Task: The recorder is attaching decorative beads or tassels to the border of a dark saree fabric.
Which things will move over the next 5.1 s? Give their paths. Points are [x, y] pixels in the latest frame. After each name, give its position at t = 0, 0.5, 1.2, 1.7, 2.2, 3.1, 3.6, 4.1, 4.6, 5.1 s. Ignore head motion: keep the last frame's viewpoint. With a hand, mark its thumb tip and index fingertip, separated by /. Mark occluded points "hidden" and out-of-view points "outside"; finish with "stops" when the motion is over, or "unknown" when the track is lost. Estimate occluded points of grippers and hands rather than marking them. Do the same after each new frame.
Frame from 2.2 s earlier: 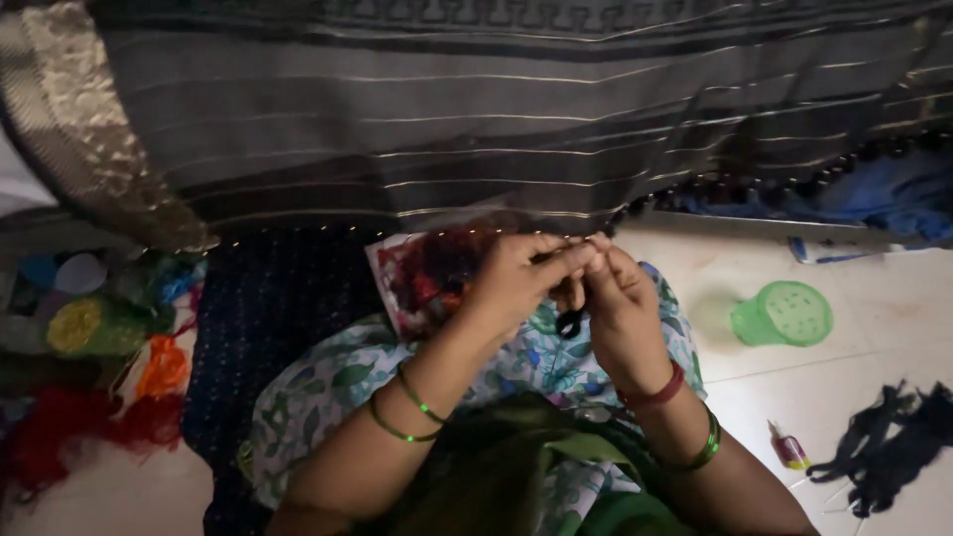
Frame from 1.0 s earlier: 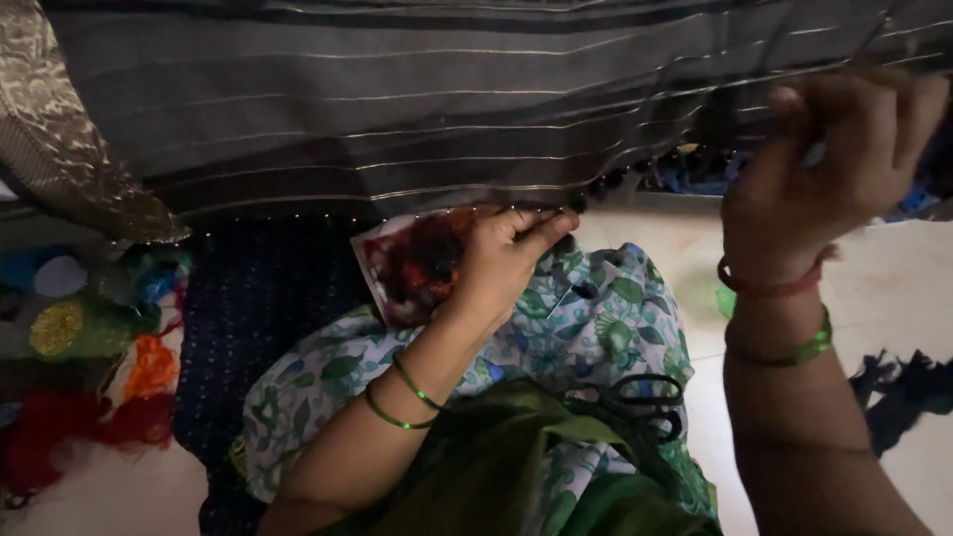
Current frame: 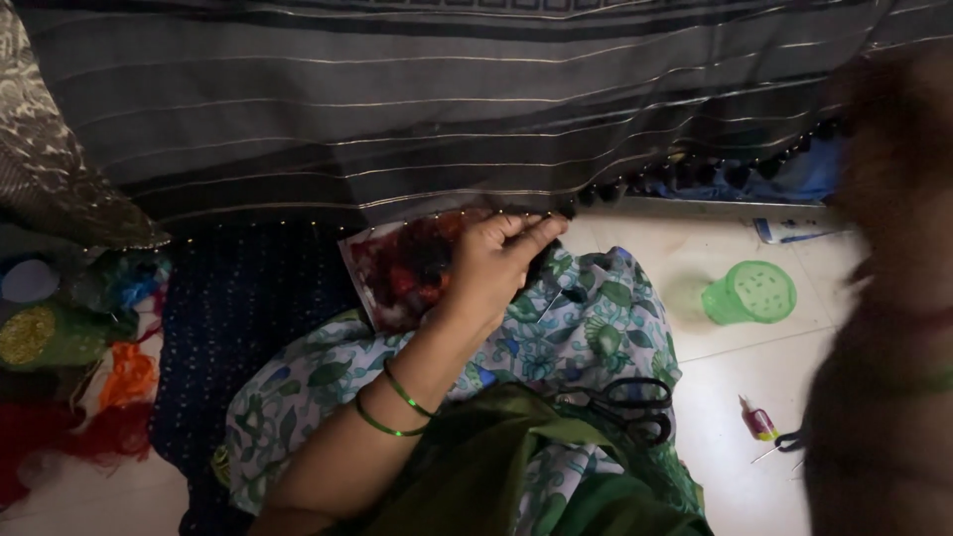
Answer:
black tassel thread bundle: [542, 256] [550, 245] [544, 267] [541, 236] hidden hidden [532, 262] [530, 266] [529, 269] [537, 264]
left hand: [555, 225]/[559, 230] [540, 215]/[557, 218] [537, 237]/[549, 231] [533, 211]/[552, 216] [551, 242]/[560, 238] [529, 236]/[520, 226] [530, 233]/[536, 221] [523, 242]/[525, 216] [538, 239]/[540, 226] [523, 232]/[524, 224]
right hand: [841, 148]/[822, 138] [613, 298]/[606, 295] [540, 298]/[514, 233] [618, 313]/[613, 303] [625, 280]/[616, 261] [527, 200]/[514, 189] [579, 254]/[569, 238] [525, 198]/[524, 193] [589, 237]/[572, 227] [528, 204]/[515, 193]

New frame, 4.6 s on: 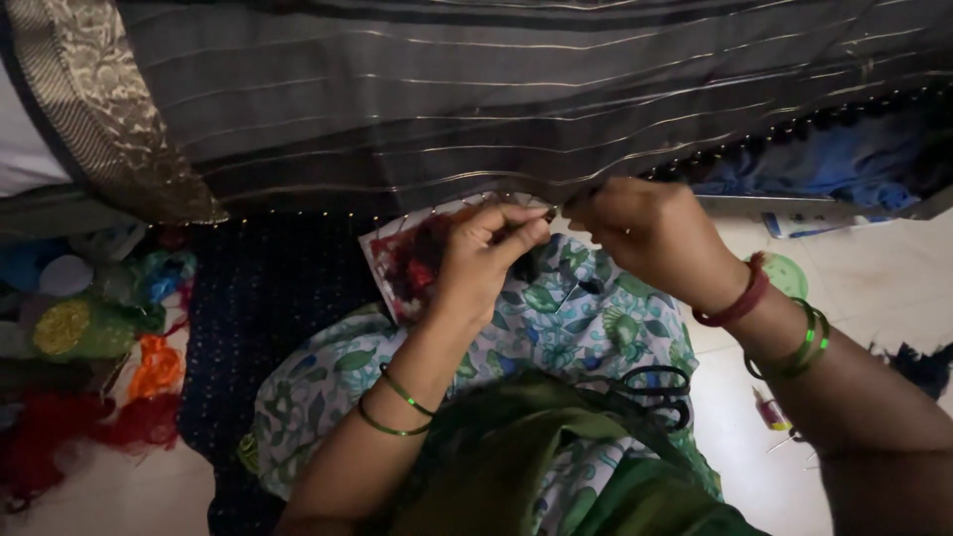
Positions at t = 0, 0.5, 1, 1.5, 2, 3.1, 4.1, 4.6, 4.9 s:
black tassel thread bundle: [532, 259] [539, 254] [546, 249] [535, 250] [544, 238] [555, 265] [556, 244] [563, 275] [541, 246]
left hand: [540, 229]/[543, 217] [526, 221]/[527, 212] [546, 226]/[546, 215] [524, 202]/[528, 207] [527, 212]/[520, 207] [542, 229]/[537, 230] [564, 263]/[562, 246] [529, 234]/[543, 216] [530, 219]/[524, 223]
right hand: [590, 226]/[574, 216] [531, 193]/[518, 182] [571, 211]/[571, 208] [567, 214]/[560, 216] [559, 214]/[558, 214] [568, 233]/[544, 211] [566, 241]/[564, 237] [575, 234]/[575, 226] [587, 238]/[556, 225]

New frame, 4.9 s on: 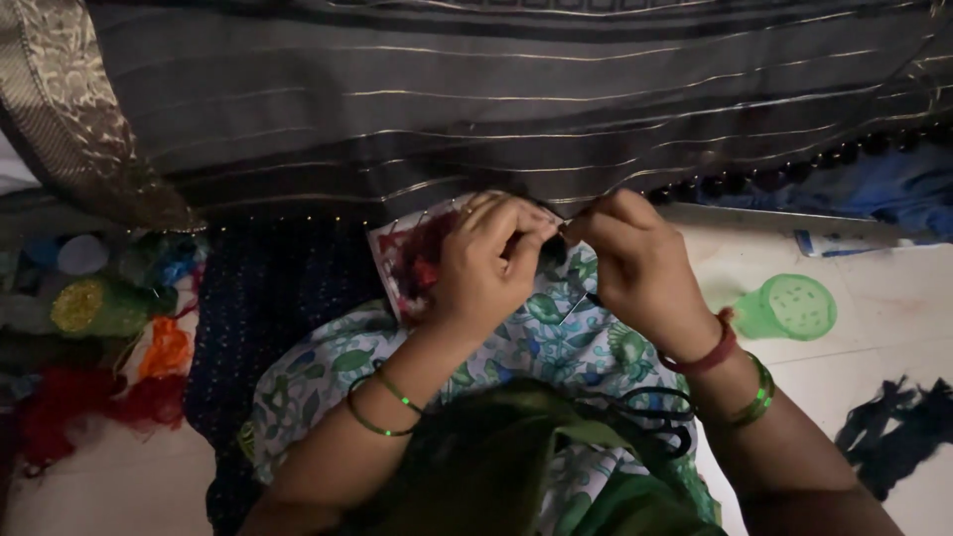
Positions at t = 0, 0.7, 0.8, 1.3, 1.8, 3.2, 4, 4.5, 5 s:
black-handled scissors: [640, 414] [640, 414] [640, 414] [640, 414] [640, 414] [640, 414] [638, 429] [695, 438] [641, 308]
black tassel thread bundle: [554, 252] [531, 251] [529, 253] [537, 272] [543, 273] [548, 217] [539, 200] [518, 224] [528, 236]
left hand: [544, 223]/[537, 227] [566, 246]/[567, 230] [570, 247]/[566, 230] [536, 233]/[526, 224] [560, 238]/[551, 234] [546, 236]/[547, 233] [535, 209]/[533, 214] [547, 220]/[536, 219] [517, 213]/[507, 221]
right hand: [603, 244]/[570, 230] [592, 263]/[587, 249] [599, 244]/[588, 233] [562, 240]/[539, 214] [585, 240]/[573, 226] [557, 273]/[557, 268] [672, 477]/[638, 430] [705, 461]/[681, 434] [697, 376]/[693, 373]

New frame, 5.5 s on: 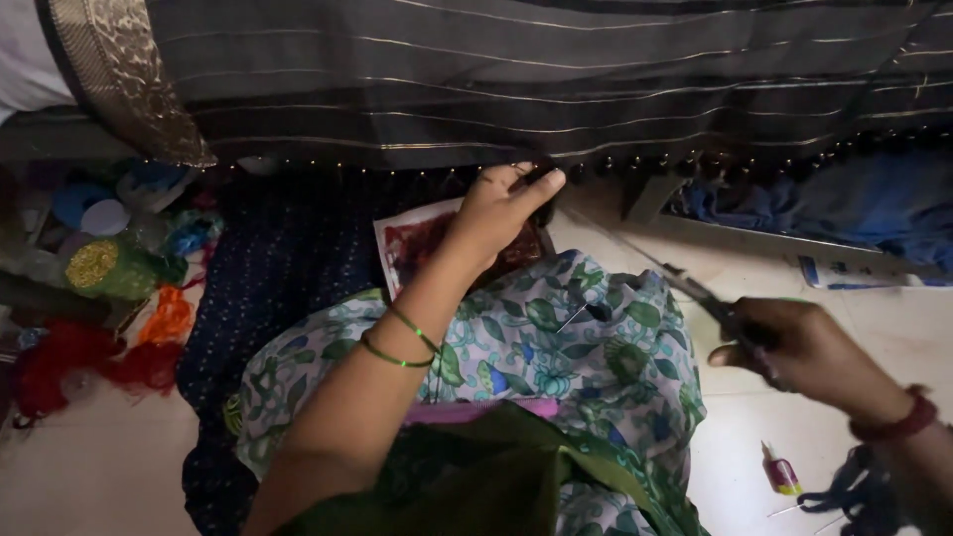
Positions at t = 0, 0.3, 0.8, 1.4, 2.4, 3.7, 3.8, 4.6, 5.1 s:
black-handled scissors: [694, 292] [713, 260] [636, 217] [640, 227] hidden [604, 401] stops
black tassel thread bundle: [541, 205] [545, 230] [540, 237] [535, 238] [475, 257] [562, 279] [596, 256] [584, 286] [577, 253]
left hand: [556, 179]/[564, 173] [559, 194]/[567, 195] [544, 210]/[549, 211] [538, 211]/[545, 218] [478, 229]/[500, 233] [534, 319]/[532, 317] [511, 314]/[529, 309] [557, 209]/[557, 209] [562, 226]/[565, 231]
right hand: [711, 364]/[730, 347] [729, 335]/[759, 298] [661, 289]/[695, 225] [674, 289]/[694, 259] [519, 321]/[506, 302] [604, 233]/[604, 230] [656, 206]/[659, 203] [601, 253]/[601, 247] [597, 248]/[594, 233]

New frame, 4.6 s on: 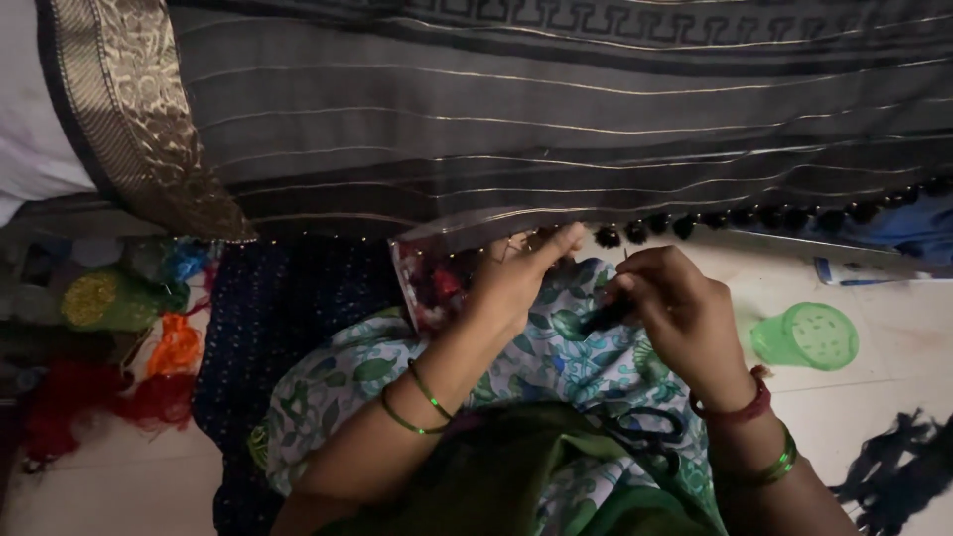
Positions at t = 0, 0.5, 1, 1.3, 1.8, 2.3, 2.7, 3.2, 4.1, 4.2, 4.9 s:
black tassel thread bundle: [608, 314] [600, 281] [610, 275] [605, 288] [602, 281] [600, 286] [601, 288] [599, 269] [604, 299] [601, 300] [611, 301]
left hand: [574, 232]/[574, 231] [580, 248]/[582, 252] [585, 282]/[581, 273] [584, 283]/[582, 276] [584, 279]/[588, 278] [581, 279]/[589, 277] [585, 282]/[591, 277] [588, 288]/[586, 275] [615, 264]/[631, 268] [616, 267]/[630, 273] [621, 255]/[633, 270]
right hand: [625, 279]/[624, 272] [620, 276]/[617, 261] [638, 276]/[619, 255] [640, 275]/[620, 253] [635, 266]/[618, 253] [636, 262]/[622, 249] [627, 263]/[623, 254] [618, 289]/[610, 280] [653, 260]/[664, 242] [641, 264]/[655, 249] [670, 216]/[699, 224]

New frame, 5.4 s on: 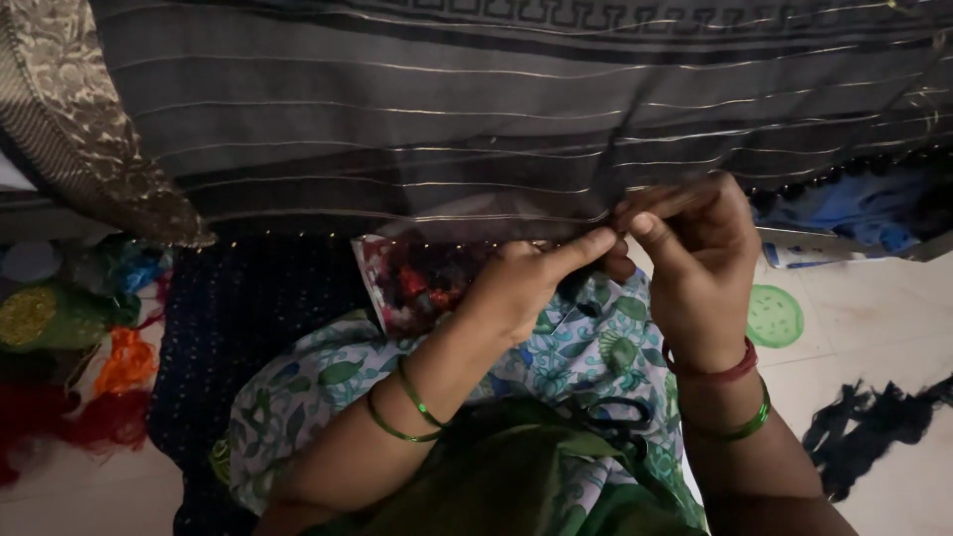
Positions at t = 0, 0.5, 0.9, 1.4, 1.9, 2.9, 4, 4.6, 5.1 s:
black tassel thread bundle: [584, 275] [670, 204] [673, 202] [632, 254] [561, 269] [572, 280] [549, 276] [562, 280] hidden
left hand: [601, 236]/[622, 236] [606, 244]/[618, 263] [594, 245]/[614, 248] [575, 278]/[590, 272] [556, 258]/[575, 268] [551, 235]/[567, 224] [543, 279]/[541, 265] [562, 255]/[575, 255] [560, 249]/[567, 240]
right hand: [640, 216]/[667, 218] [793, 152]/[814, 161] [810, 158]/[815, 168] [794, 202]/[785, 204] [548, 375]/[556, 342] [597, 277]/[564, 293] [569, 243]/[556, 256] [564, 274]/[559, 254] outside/[930, 94]

